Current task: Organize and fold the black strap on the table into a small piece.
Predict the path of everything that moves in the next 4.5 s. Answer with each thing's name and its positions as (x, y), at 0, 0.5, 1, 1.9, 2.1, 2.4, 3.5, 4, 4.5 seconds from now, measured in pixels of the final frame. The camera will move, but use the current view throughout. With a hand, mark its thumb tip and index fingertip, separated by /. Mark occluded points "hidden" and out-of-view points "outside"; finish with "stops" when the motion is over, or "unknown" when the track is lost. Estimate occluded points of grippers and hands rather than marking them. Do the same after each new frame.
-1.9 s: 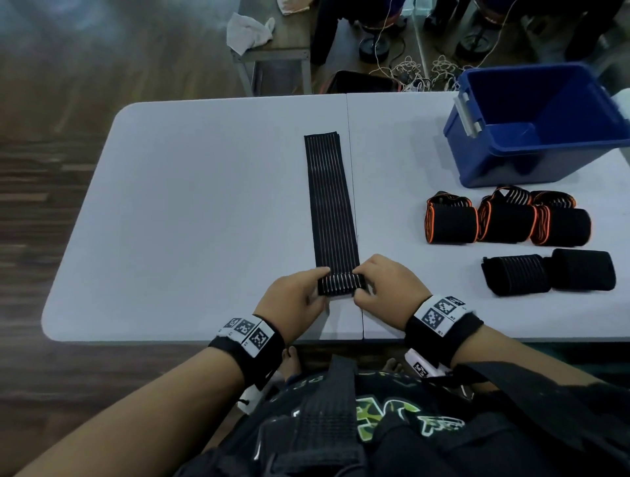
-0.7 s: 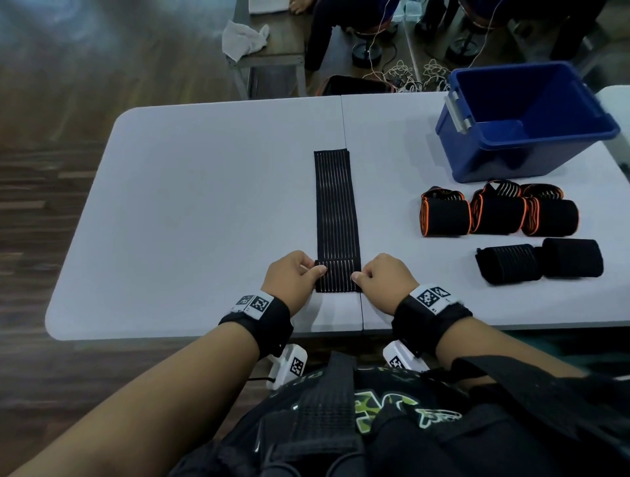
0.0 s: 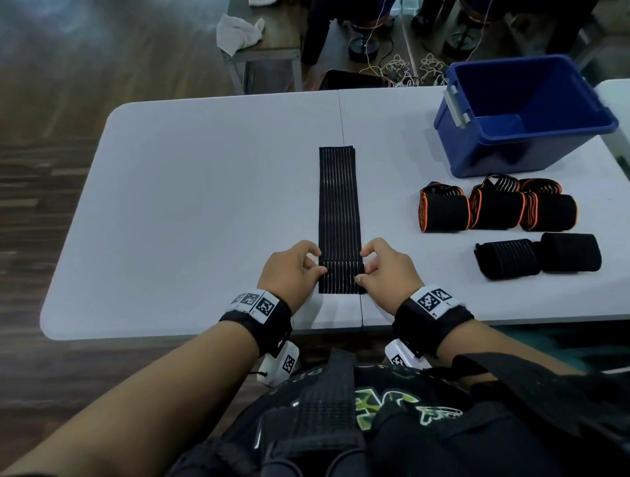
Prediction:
black striped strap: (340, 221) (340, 219) (338, 213) (333, 213) (334, 209) (333, 216) (334, 210) (332, 220) (330, 222)
left hand: (322, 264)/(321, 256) (321, 281)/(325, 258) (321, 249)/(317, 268) (321, 258)/(325, 237) (316, 240)/(319, 245) (315, 237)/(312, 258) (319, 230)/(318, 224) (321, 225)/(312, 249) (323, 229)/(313, 217)
right hand: (359, 275)/(362, 257) (356, 289)/(355, 257) (362, 248)/(373, 271) (355, 258)/(355, 240) (358, 237)/(362, 244) (357, 233)/(372, 253) (356, 232)/(357, 243) (354, 217)/(357, 239) (351, 223)/(356, 224)

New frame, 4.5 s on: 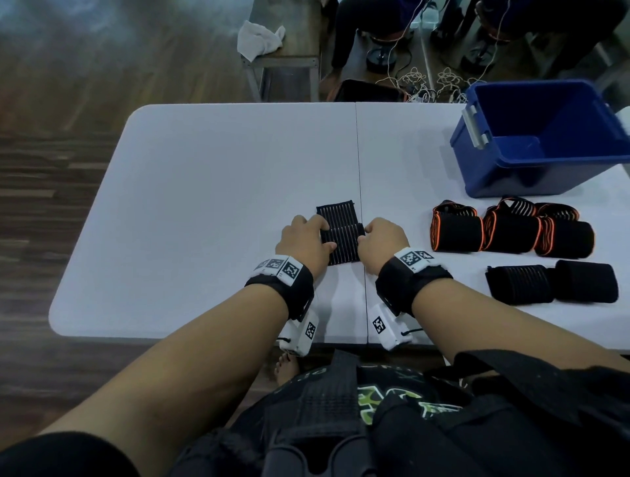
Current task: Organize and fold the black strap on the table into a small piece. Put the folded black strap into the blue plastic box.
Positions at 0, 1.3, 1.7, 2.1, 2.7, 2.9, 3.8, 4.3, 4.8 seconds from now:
black striped strap: (341, 235) (403, 268) (449, 283) (446, 282) stops
black wrap with orange trim: (564, 235) (564, 235) (564, 235) (564, 235) (565, 232) (556, 232) (552, 234) (571, 129) (501, 154)
blue plastic box: (539, 137) (539, 137) (539, 137) (539, 137) (555, 135) (554, 134) (553, 133) (551, 139) (547, 134)
left hand: (333, 242)/(324, 229) (395, 272)/(398, 252) (443, 215)/(439, 212) (502, 137)/(472, 125) (510, 143)/(498, 115) (505, 143)/(499, 116) (505, 144)/(498, 116) (489, 149)/(487, 121) (489, 148)/(481, 123)
right hand: (362, 237)/(367, 238) (417, 269)/(432, 251) (471, 281)/(483, 275) (475, 275)/(490, 275) (585, 251)/(585, 205) (585, 255)/(569, 217) (574, 249)/(564, 224) (584, 135)/(582, 120) (508, 154)/(498, 144)

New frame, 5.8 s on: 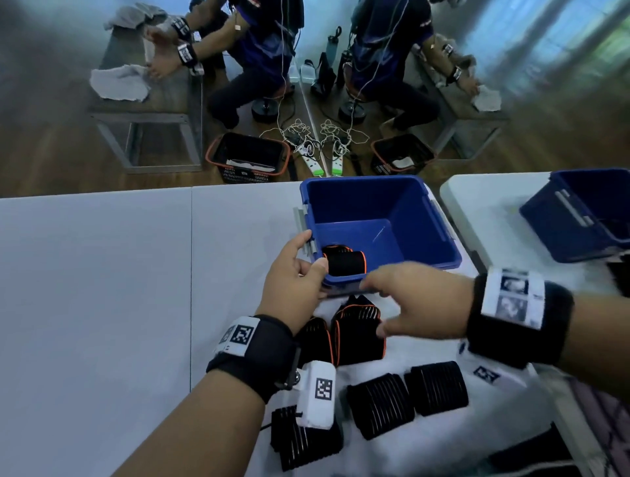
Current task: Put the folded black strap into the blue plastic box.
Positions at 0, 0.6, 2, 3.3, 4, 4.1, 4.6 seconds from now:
black wrap with orange trim: (357, 334) (351, 335) (331, 232) (294, 264) stops
black wrap with orange trim: (315, 340) (315, 340) (315, 340) (298, 350) (371, 268) (366, 240) (346, 247)
blue plastic box: (377, 231) (376, 232) (366, 231) (366, 238) (340, 244) (344, 252) (343, 267)
left hand: (321, 260)/(311, 230) (319, 258)/(308, 228) (321, 260)/(309, 227) (301, 246)/(297, 213) (280, 260)/(278, 224) (276, 267)/(274, 230) (273, 285)/(269, 245)
right hand: (376, 331)/(361, 291) (359, 357)/(353, 319) (344, 236)/(342, 225) (309, 377)/(294, 335) (387, 313)/(358, 259) (384, 275)/(356, 228) (361, 260)/(359, 243)

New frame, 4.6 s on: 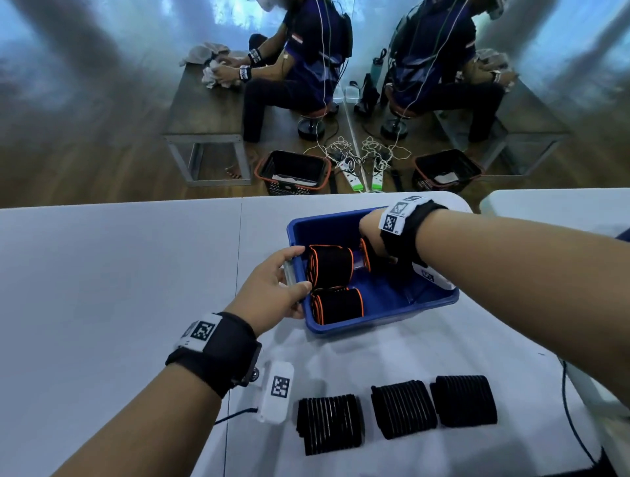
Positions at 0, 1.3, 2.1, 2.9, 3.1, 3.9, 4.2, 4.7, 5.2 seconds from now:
black striped strap: (464, 400) (464, 400) (464, 400) (472, 416) (488, 395) (392, 295) (385, 297) (378, 299) (378, 299)
black wrap with orange trim: (377, 255) (365, 262) stops
blue plastic box: (370, 270) (366, 269) (366, 271) (366, 270) (366, 271) (362, 269) stops
right hand: (390, 266)/(388, 251) (361, 264)/(373, 251) (470, 321)/(460, 319) (470, 429)/(475, 405) (489, 409)/(486, 384) (388, 292)/(378, 275) (376, 294)/(364, 281) (385, 288)/(364, 273) (408, 421)/(377, 372)

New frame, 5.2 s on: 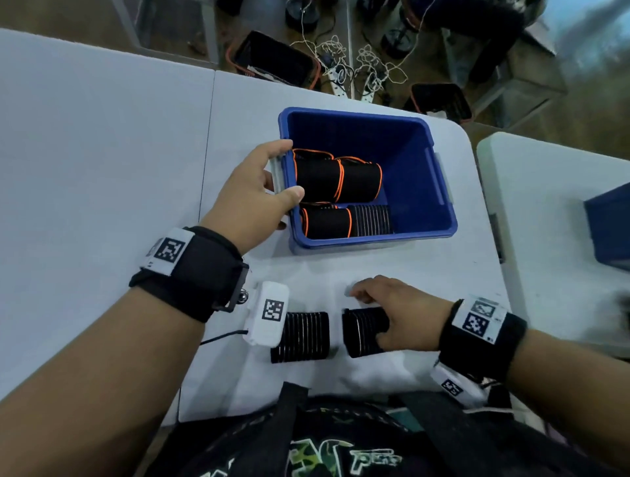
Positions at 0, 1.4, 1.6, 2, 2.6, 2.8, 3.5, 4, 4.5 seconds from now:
black striped strap: (301, 336) (301, 336) (301, 336) (301, 336) (299, 339) (301, 336) (405, 228) (376, 190) (372, 197)
black striped strap: (366, 330) (324, 185) (320, 186) stops
right hand: (377, 340)/(351, 294) (320, 183)/(305, 163) (317, 184)/(309, 166) (339, 193)/(331, 162) (311, 363)/(301, 315) (314, 365)/(306, 321) (408, 232)/(398, 210) (384, 186)/(378, 175) (378, 179)/(377, 174)

